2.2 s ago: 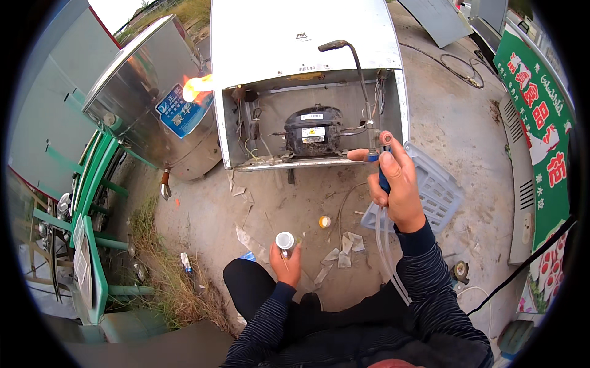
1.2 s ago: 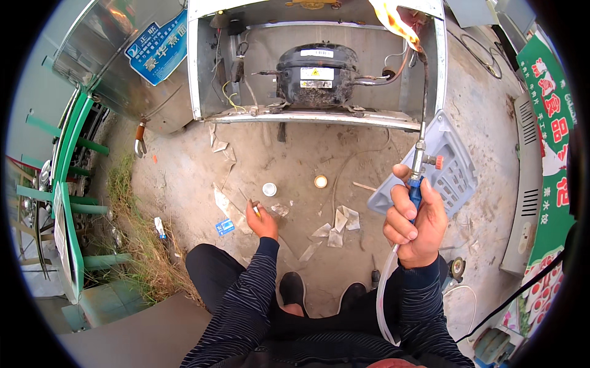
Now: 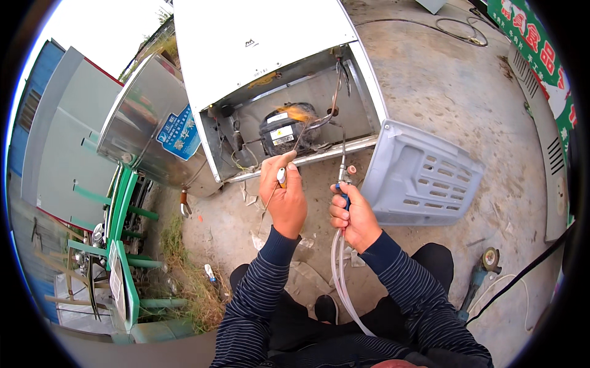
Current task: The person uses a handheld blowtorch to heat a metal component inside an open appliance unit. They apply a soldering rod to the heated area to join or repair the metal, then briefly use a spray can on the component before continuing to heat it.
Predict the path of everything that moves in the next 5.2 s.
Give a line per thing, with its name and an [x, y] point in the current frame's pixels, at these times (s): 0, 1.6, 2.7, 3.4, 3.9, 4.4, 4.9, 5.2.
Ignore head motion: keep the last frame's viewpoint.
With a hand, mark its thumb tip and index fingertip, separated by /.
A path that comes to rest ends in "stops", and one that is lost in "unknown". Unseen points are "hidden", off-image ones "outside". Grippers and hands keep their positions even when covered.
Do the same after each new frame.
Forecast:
thin brazing rod: [285, 171] [296, 148] [265, 232] [289, 230] [291, 232] [289, 235] [268, 225] [263, 205]
yellow and white lighter: [282, 178] [290, 163] [257, 248] hidden hidden hidden [261, 241] [254, 224]
left hand: [290, 164]/[293, 155] [297, 153]/[302, 145] [263, 239]/[266, 232] [292, 231]/[292, 231] [294, 233]/[292, 231] [292, 237]/[291, 232] [268, 233]/[269, 226] [263, 211]/[265, 202]

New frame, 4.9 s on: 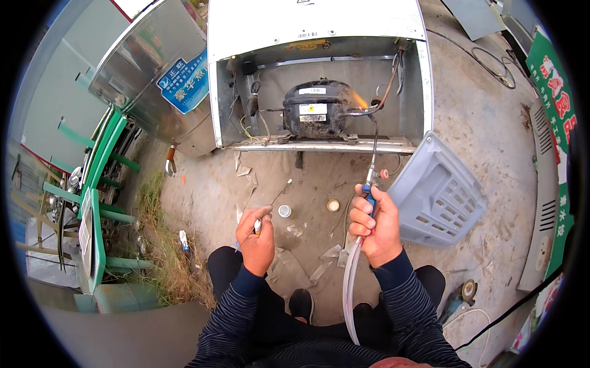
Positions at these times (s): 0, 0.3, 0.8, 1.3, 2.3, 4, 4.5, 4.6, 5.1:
thin brazing rod: [268, 209] [275, 188] [305, 168] [318, 157] [320, 151] [326, 143] [331, 140] [331, 134] [333, 126]
yellow and white lighter: [257, 226] [260, 210] [295, 185] [311, 173] [316, 166] [322, 156] [327, 153] [327, 149] [327, 145]
left hand: [266, 218]/[270, 211] [274, 196]/[278, 186] [309, 173]/[317, 161] [321, 160]/[329, 146] [326, 153]/[334, 138] [329, 146]/[338, 134] [333, 143]/[341, 132] [334, 141]/[342, 129] [335, 137]/[342, 128]

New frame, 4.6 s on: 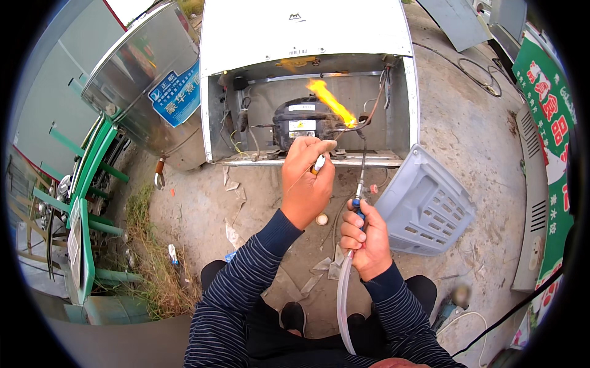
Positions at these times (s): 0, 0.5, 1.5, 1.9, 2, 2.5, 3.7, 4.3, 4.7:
yellow and white lighter: [318, 165] [318, 161] [316, 156] [314, 157] [316, 155] [315, 153] [318, 153] [324, 150] [328, 148]
left hand: [325, 157]/[333, 146] [326, 153]/[333, 144] [323, 150]/[331, 141] [322, 151]/[330, 143] [323, 149]/[332, 140] [323, 147]/[331, 139] [326, 147]/[332, 139] [330, 146]/[337, 138] [333, 146]/[339, 136]

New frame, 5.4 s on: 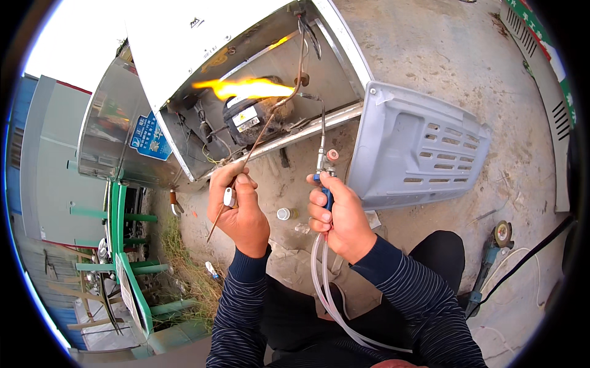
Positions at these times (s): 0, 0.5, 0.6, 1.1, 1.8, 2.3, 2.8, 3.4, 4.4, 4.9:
gas torch with blue handle: [322, 159] [317, 154] [318, 154] [321, 164] [334, 158] [323, 150] [323, 147] [325, 146] stops
thin brazing rod: [242, 170] [267, 148] [271, 144] [271, 143] [267, 153] [278, 148] [277, 145] [288, 155] [297, 87] [304, 90]
yellow and white lighter: [230, 197] [257, 169] [263, 163] [264, 168] [259, 181] [274, 166] [274, 161] [283, 182] [297, 96] [303, 98]
left hand: [240, 176]/[241, 164] [267, 149]/[267, 137] [270, 144]/[272, 131] [271, 149]/[273, 136] [266, 159]/[266, 144] [280, 146]/[282, 131] [281, 143]/[282, 130] [285, 157]/[296, 143] [304, 94]/[309, 87] [305, 101]/[313, 93]
right hand: [324, 176]/[313, 183] [313, 171]/[304, 183] [313, 171]/[305, 183] [318, 181]/[313, 187] [327, 178]/[321, 192] [316, 169]/[313, 183] [316, 168]/[312, 179] [320, 169]/[316, 181] [320, 172]/[314, 181] [321, 169]/[321, 183]

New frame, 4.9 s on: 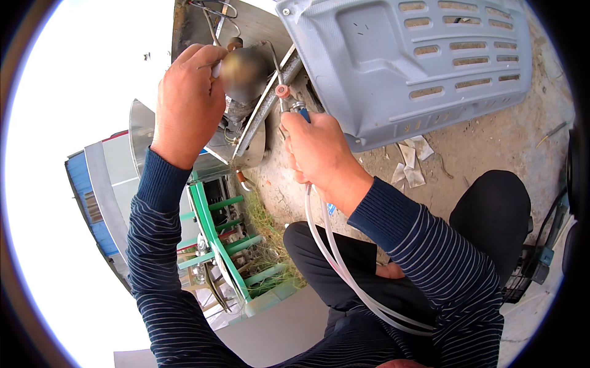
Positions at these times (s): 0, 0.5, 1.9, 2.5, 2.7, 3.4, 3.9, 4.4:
gas torch with blue handle: [283, 93] [281, 92] [285, 93] [288, 93] [288, 94] [286, 98] [277, 75] [317, 35]
thin brazing rod: [212, 64] [224, 64] [228, 99] [227, 104] [228, 104] [219, 116] [200, 139] [255, 176]
yellow and white lighter: [216, 71] [224, 67] [231, 109] [231, 115] [232, 116] [222, 128] [196, 166] [250, 192]
left hand: [220, 72]/[224, 59] [226, 70]/[231, 54] [229, 101]/[232, 81] [231, 110]/[229, 87] [232, 109]/[231, 86] [223, 111]/[223, 97] [200, 139]/[199, 129] [255, 176]/[255, 172]
right hand: [286, 121]/[291, 136] [285, 120]/[293, 134] [288, 115]/[298, 141] [294, 114]/[301, 142] [294, 114]/[303, 141] [291, 119]/[296, 142] [279, 103]/[282, 121] [322, 52]/[311, 71]

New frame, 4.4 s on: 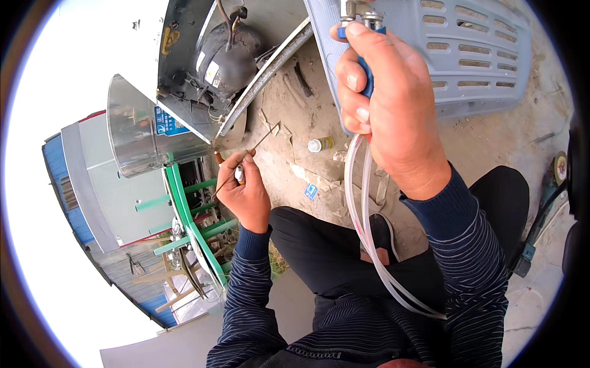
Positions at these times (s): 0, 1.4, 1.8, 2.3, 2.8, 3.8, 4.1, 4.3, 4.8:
gas torch with blue handle: [350, 11] outside [380, 24] [348, 83] [316, 80] [296, 60] stops
thin brazing rod: [246, 156] [274, 163] [217, 148] [254, 135] [277, 109] [267, 76] [263, 71] [261, 70] [257, 71]
yellow and white lighter: [240, 174] [274, 174] [218, 172] [260, 180] [266, 172] [290, 140] [290, 133] [289, 130] [286, 128]
left hand: [246, 156]/[246, 152] [272, 164]/[273, 163] [216, 155]/[214, 148] [270, 155]/[260, 132] [290, 150]/[287, 127] [275, 101]/[282, 98] [272, 95]/[279, 90] [268, 91]/[276, 87] [263, 89]/[270, 84]
right hand: [355, 28]/[335, 46] outside [402, 49]/[385, 65] [354, 103]/[346, 114] [324, 102]/[322, 117] [303, 86]/[302, 106] [303, 85]/[299, 107] stops

